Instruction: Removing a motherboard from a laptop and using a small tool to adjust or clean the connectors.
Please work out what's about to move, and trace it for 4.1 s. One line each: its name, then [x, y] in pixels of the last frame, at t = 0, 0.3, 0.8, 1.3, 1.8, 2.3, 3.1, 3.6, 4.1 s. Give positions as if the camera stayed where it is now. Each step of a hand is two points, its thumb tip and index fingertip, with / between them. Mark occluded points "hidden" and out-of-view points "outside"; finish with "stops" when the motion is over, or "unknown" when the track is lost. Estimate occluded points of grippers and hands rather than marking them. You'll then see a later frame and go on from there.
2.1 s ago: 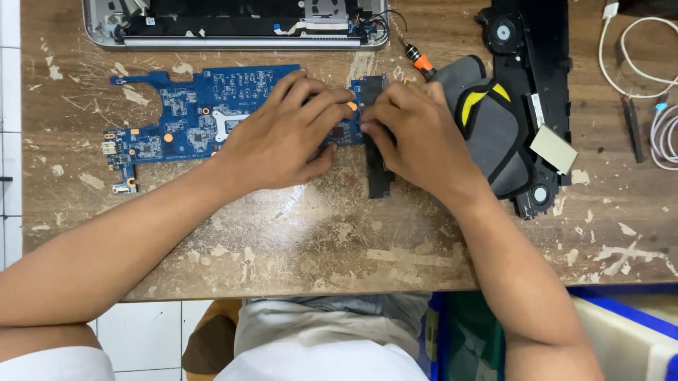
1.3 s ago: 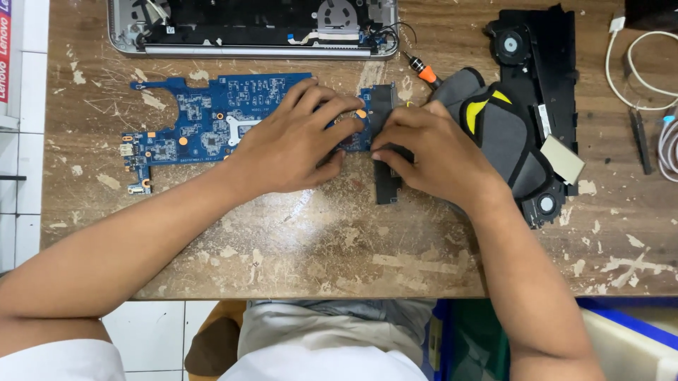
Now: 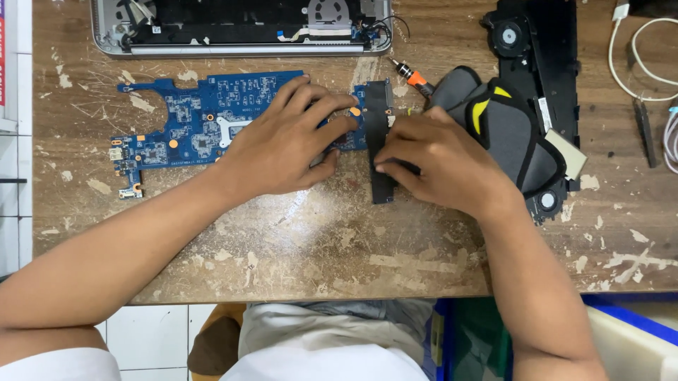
gray cloth with black trim and yellow patch: [498, 132] [502, 134] [516, 128] [503, 134] [508, 128] [495, 135] [504, 137] [504, 133] [511, 132]
right hand: [383, 167]/[379, 164] [389, 179]/[383, 174] [403, 132]/[403, 124] [385, 167]/[383, 162] [390, 136]/[392, 128] [383, 193]/[376, 190] [394, 196]/[391, 194] [390, 183]/[386, 179] [392, 176]/[388, 172]

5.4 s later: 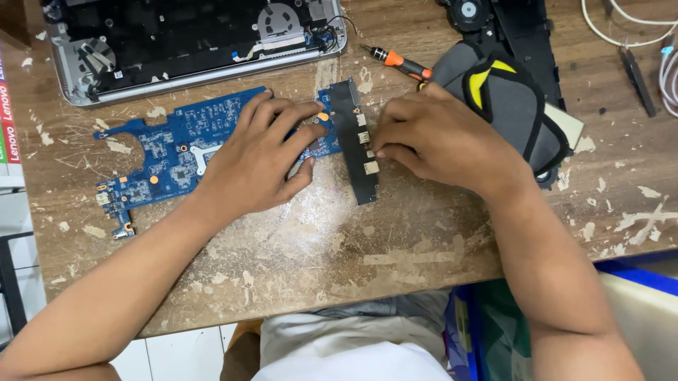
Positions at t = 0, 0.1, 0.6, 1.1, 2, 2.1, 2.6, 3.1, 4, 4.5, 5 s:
gray cloth with black trim and yellow patch: [500, 106] [501, 104] [497, 114] [499, 111] [496, 114] [495, 114] [500, 112] [503, 108] [496, 110] [486, 110] [489, 107]
left hand: [312, 162]/[320, 134] [312, 161]/[322, 133] [313, 161]/[322, 134] [342, 195]/[357, 168] [342, 196]/[356, 170] [341, 195]/[357, 169] [341, 197]/[355, 171] [339, 196]/[366, 170] stops
right hand: [383, 151]/[374, 152] [381, 151]/[378, 153] [372, 172]/[369, 170] [383, 170]/[371, 169] [381, 172]/[375, 173] [377, 167]/[369, 166] [388, 174]/[385, 172] [385, 157]/[382, 152] [386, 140]/[384, 135] [363, 120]/[363, 119] [367, 117]/[366, 111]

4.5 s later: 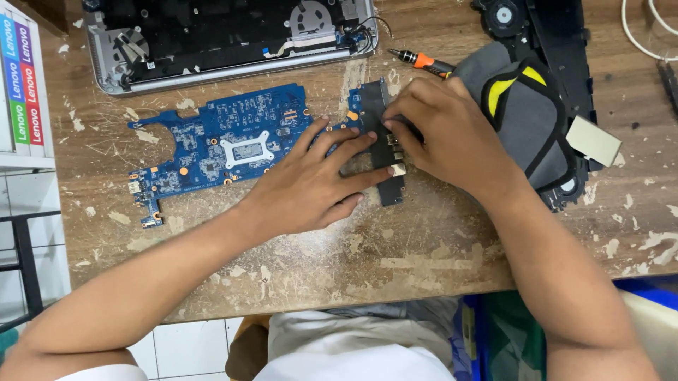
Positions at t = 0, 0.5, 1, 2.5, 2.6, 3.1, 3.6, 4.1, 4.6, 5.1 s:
gray cloth with black trim and yellow patch: [519, 119] [520, 119] [520, 119] [514, 114] [514, 113] [514, 112] [518, 107] [523, 103] [516, 101] [504, 107]
right hand: [391, 122]/[390, 121] [395, 119]/[394, 113] [396, 112]/[395, 108] [394, 76]/[392, 77] [391, 76]/[387, 74] [386, 80]/[384, 82] [387, 117]/[387, 114] [396, 102]/[398, 104] [393, 135]/[389, 130] [398, 161]/[394, 158]

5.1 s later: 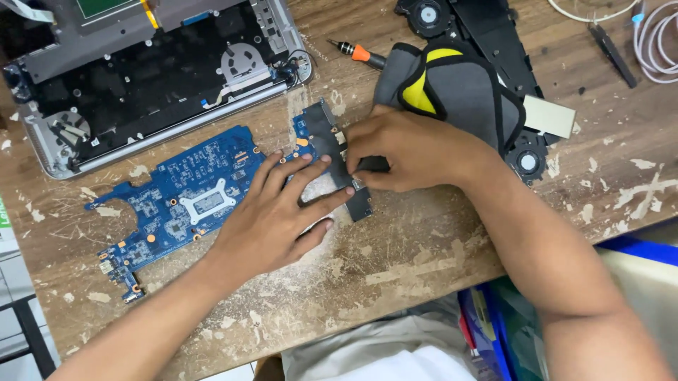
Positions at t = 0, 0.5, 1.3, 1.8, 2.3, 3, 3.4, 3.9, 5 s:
gray cloth with black trim and yellow patch: [453, 97] [455, 94] [456, 98] [409, 114] [421, 108] [656, 13] [594, 12] stops
yellow toothbrush: hidden hidden hidden hidden hidden [427, 141] hidden hidden [365, 143]
left hand: [329, 223]/[347, 193] [330, 223]/[350, 193] [331, 223]/[349, 193] [330, 223]/[348, 193] [328, 223]/[350, 192] [326, 225]/[348, 193] [337, 219]/[356, 186] [300, 202]/[290, 156] [296, 194]/[276, 160]
right hand: [357, 179]/[353, 177] [369, 178]/[370, 175] [350, 146]/[363, 154] [395, 172]/[387, 84] [423, 130]/[427, 73] [528, 6]/outside [373, 113]/[372, 110] [358, 122]/[361, 117] [349, 148]/[348, 146]

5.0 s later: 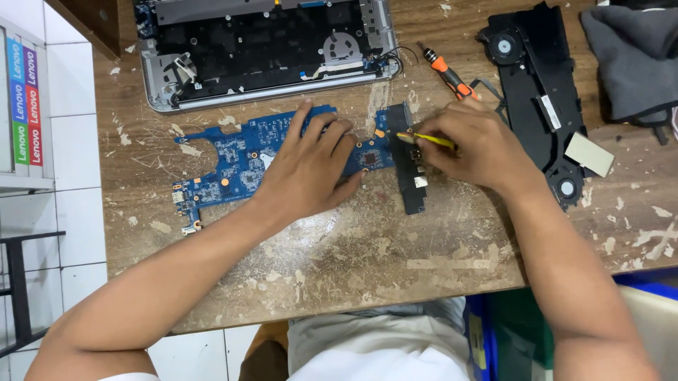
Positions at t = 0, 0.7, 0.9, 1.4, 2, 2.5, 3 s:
yellow toothbrush: [436, 141] [412, 157] [409, 158] [419, 159] [407, 159] [405, 165] [412, 165]
left hand: [364, 173]/[353, 139] [368, 177]/[370, 143] [370, 177]/[370, 148] stops
right hand: [419, 143]/[421, 140] [401, 157]/[398, 153] [399, 158]/[399, 154] [384, 161]/[386, 159] [393, 160]/[391, 160] [393, 165]/[386, 166] [405, 165]/[401, 166]

